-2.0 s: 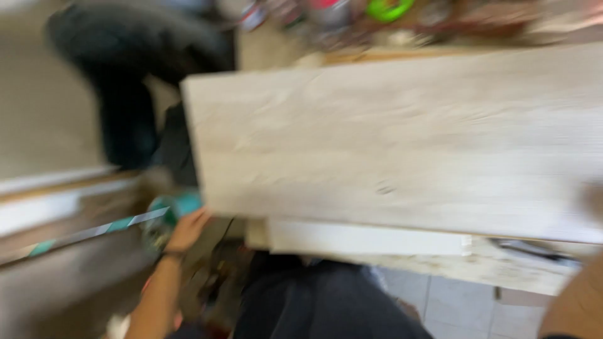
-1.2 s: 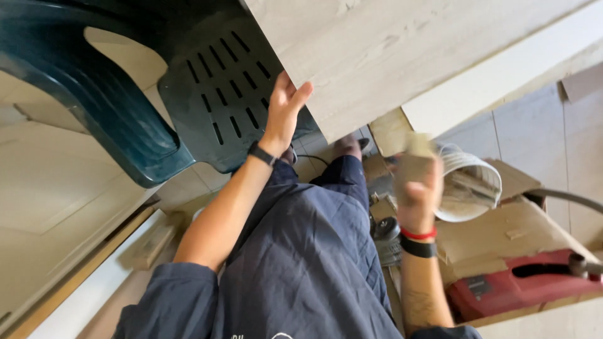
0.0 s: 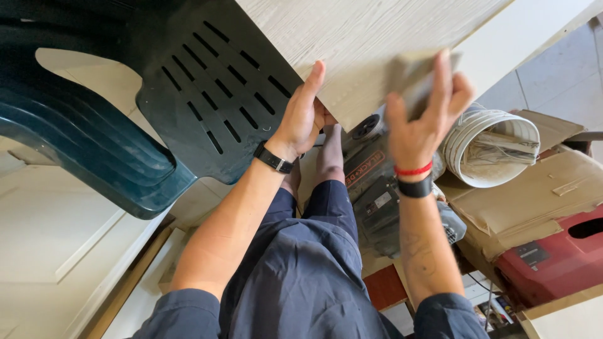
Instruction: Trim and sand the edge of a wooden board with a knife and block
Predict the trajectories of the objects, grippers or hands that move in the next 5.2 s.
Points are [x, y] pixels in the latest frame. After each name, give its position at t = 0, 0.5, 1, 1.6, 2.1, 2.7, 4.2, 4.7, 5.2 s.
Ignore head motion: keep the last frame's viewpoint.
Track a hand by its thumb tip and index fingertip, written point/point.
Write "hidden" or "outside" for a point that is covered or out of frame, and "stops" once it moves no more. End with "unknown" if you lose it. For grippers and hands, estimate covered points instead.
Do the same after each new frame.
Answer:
sanding block: [420, 80] [361, 113] [359, 132] [409, 98] [377, 118] [403, 101] [384, 105] [413, 85] [383, 98]
left hand: [318, 66]/[352, 80] [320, 64]/[353, 80] [321, 65]/[356, 81] [318, 66]/[349, 79] [319, 69]/[347, 78] [321, 66]/[349, 76] [325, 90]/[331, 96] [324, 85]/[334, 90] [322, 91]/[334, 94]
right hand: [386, 105]/[421, 74] [350, 129]/[380, 94] [357, 136]/[374, 103] [374, 129]/[392, 96] [368, 135]/[384, 103] [367, 133]/[385, 101] [376, 130]/[385, 97] [384, 109]/[388, 82] [379, 121]/[393, 87]

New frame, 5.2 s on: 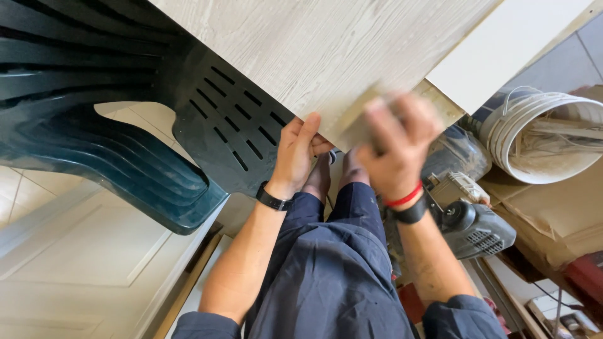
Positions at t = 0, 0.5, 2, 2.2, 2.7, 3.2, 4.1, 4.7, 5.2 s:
sanding block: [367, 119] [339, 141] [337, 137] [355, 122] [382, 110] [382, 111] [336, 142] [365, 127] [369, 131]
right hand: [369, 140]/[373, 108] [362, 145]/[349, 123] [355, 141]/[342, 124] [361, 139]/[360, 112] [371, 134]/[370, 106] [366, 134]/[360, 107] [355, 149]/[346, 124] [361, 148]/[355, 120] [373, 151]/[373, 121]

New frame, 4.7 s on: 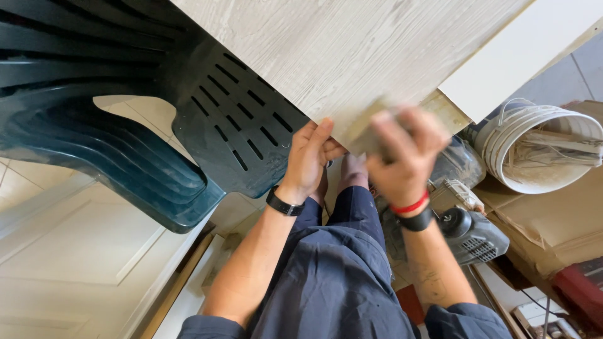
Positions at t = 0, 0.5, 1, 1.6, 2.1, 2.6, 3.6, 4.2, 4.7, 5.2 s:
sanding block: [377, 132] [381, 136] [478, 142] [492, 129] [519, 106] [538, 79] [592, 119] [599, 129] [506, 132] [507, 79]
left hand: [326, 123]/[338, 125] [327, 125]/[339, 126] [354, 156]/[352, 132] [370, 133]/[357, 124] [366, 153]/[353, 131] [368, 149]/[355, 133] [380, 147]/[375, 164] [386, 156]/[334, 145] [368, 151]/[346, 165] [382, 158]/[350, 158]
right hand: [371, 153]/[368, 124] [383, 156]/[387, 126] [460, 163]/[498, 125] [471, 145]/[519, 103] [501, 125]/[551, 72] [525, 100]/[579, 34] outside outside [511, 177]/[552, 104] [471, 111]/[514, 70]

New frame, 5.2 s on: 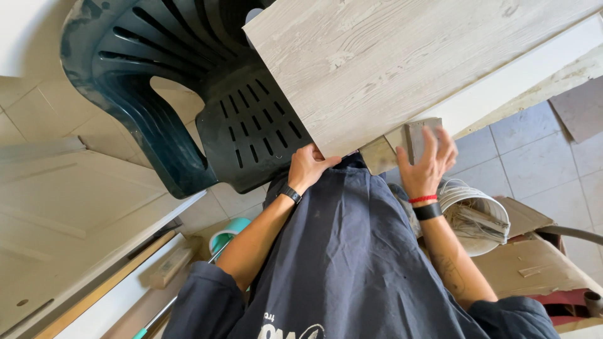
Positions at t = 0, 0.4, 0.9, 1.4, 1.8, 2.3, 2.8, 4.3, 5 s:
sanding block: [423, 139] [424, 141] [424, 141] [424, 141] [424, 141] [424, 141] [444, 127] hidden hidden
utility knife: hidden hidden hidden hidden hidden hidden outside [580, 118] [379, 173]
left hand: [344, 159]/[326, 158] [329, 152]/[323, 157] [324, 151]/[322, 155] [322, 149]/[320, 153] [326, 151]/[324, 152] [325, 150]/[322, 151] [320, 146]/[319, 143] [346, 112]/[329, 90] unknown
right hand: [398, 148]/[420, 131] [336, 159]/[338, 162] [334, 161]/[335, 164] [343, 164]/[340, 166] [339, 160]/[340, 163] [377, 166]/[384, 155] [441, 137]/[467, 106] [569, 117]/[586, 108] [361, 172]/[369, 160]

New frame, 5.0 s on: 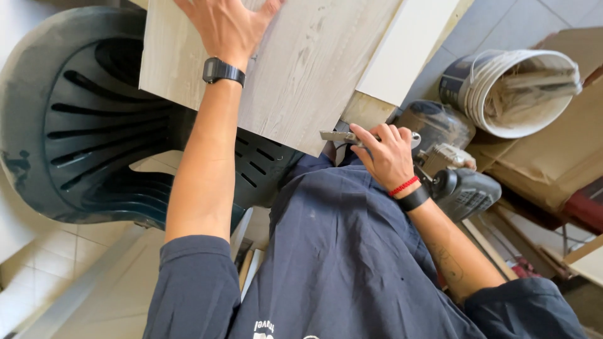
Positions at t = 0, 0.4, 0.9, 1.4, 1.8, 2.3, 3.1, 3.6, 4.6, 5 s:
utility knife: [370, 138] [372, 130] [377, 124] [378, 123] [380, 121] [377, 124] [389, 108] [381, 119] [388, 109] [390, 103]
right hand: [353, 145]/[353, 127] [352, 133]/[356, 120] [354, 125]/[359, 115] [354, 122]/[360, 114] [355, 121]/[362, 112] [354, 124]/[360, 115] [364, 108]/[371, 100] [352, 120]/[361, 113] [360, 109]/[370, 102] [362, 103]/[372, 96]

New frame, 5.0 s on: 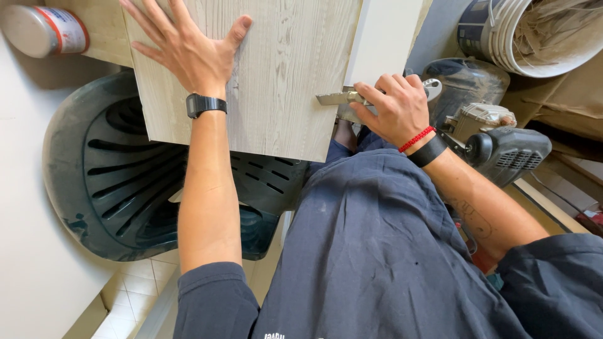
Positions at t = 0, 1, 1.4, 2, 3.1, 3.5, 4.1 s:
utility knife: [379, 94] [382, 83] [382, 79] [384, 73] [393, 59] stops
left hand: [253, 19]/outside [254, 20]/outside [254, 21]/outside [255, 21]/outside [273, 7]/outside outside outside
right hand: [352, 100]/[360, 89] [355, 87]/[363, 78] [354, 83]/[364, 73] [355, 77]/[366, 66] [361, 62]/[373, 50] [362, 62]/[369, 38] [364, 63]/[370, 37]

